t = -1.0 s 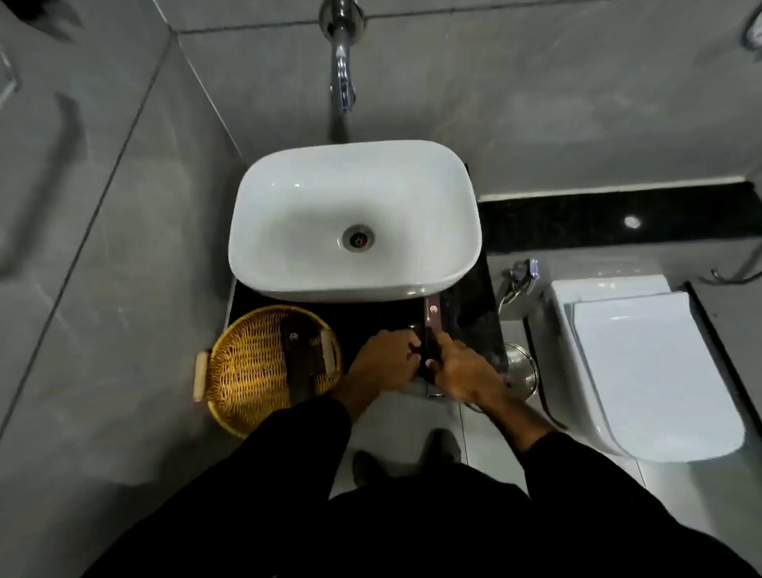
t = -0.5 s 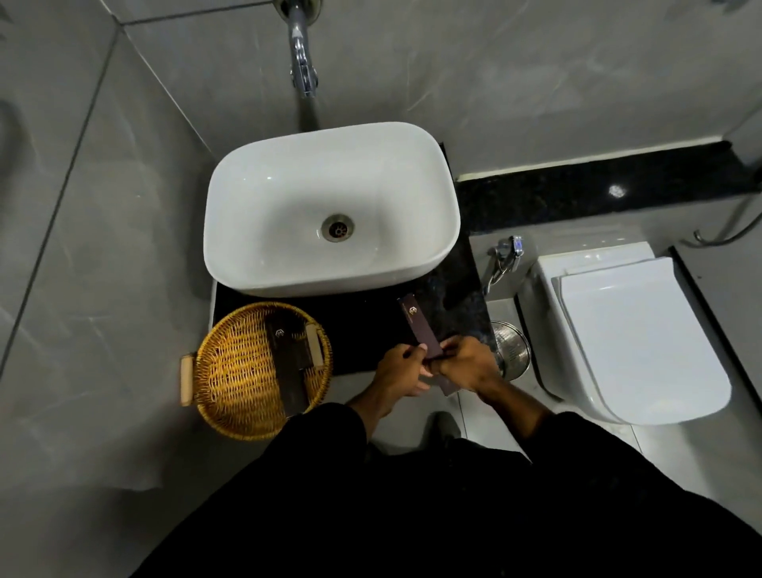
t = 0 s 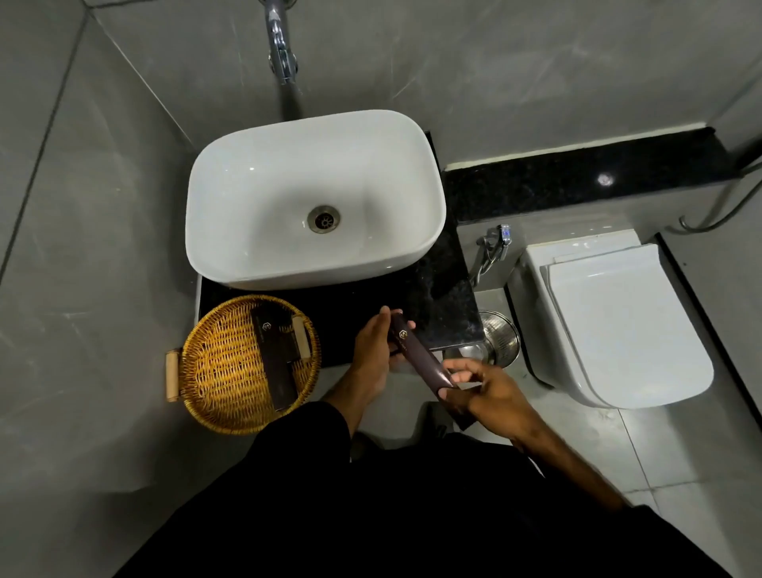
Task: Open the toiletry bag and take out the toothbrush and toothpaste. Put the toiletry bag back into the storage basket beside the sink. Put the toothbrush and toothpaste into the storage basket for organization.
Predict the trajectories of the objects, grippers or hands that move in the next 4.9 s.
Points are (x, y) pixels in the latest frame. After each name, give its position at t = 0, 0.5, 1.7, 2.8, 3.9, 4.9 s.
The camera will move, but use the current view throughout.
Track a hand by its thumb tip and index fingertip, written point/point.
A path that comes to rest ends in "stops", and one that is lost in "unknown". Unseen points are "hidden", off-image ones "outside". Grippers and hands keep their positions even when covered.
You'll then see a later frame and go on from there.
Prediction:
dark brown toiletry packet: (429, 367) (475, 338) (552, 337) hidden hidden hidden
white toothbrush: hidden hidden (434, 400) (419, 387) (235, 373) (257, 362)
small toothpaste tube: hidden hidden (457, 379) (384, 348) (221, 359) (232, 359)
left hand: (386, 309)/(402, 313) (391, 324)/(417, 336) (477, 332)/(500, 349) (367, 309)/(375, 305) (225, 368)/(223, 360) (224, 369)/(231, 361)
right hand: (442, 394)/(442, 367) (489, 334)/(535, 289) (507, 383)/(517, 365) (395, 353)/(384, 381) (224, 357)/(232, 352) (255, 345)/(265, 332)

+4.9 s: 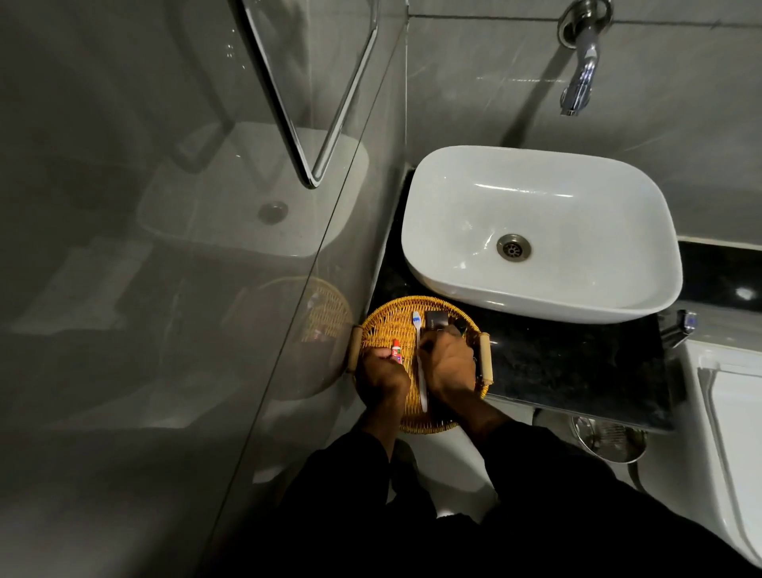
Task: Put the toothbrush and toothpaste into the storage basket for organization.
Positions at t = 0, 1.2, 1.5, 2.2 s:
left hand: (388, 359)/(392, 353) (430, 342)/(426, 352) (424, 344)/(407, 347) (426, 344)/(414, 352)
right hand: (429, 348)/(438, 338) (574, 539)/(569, 527) unknown

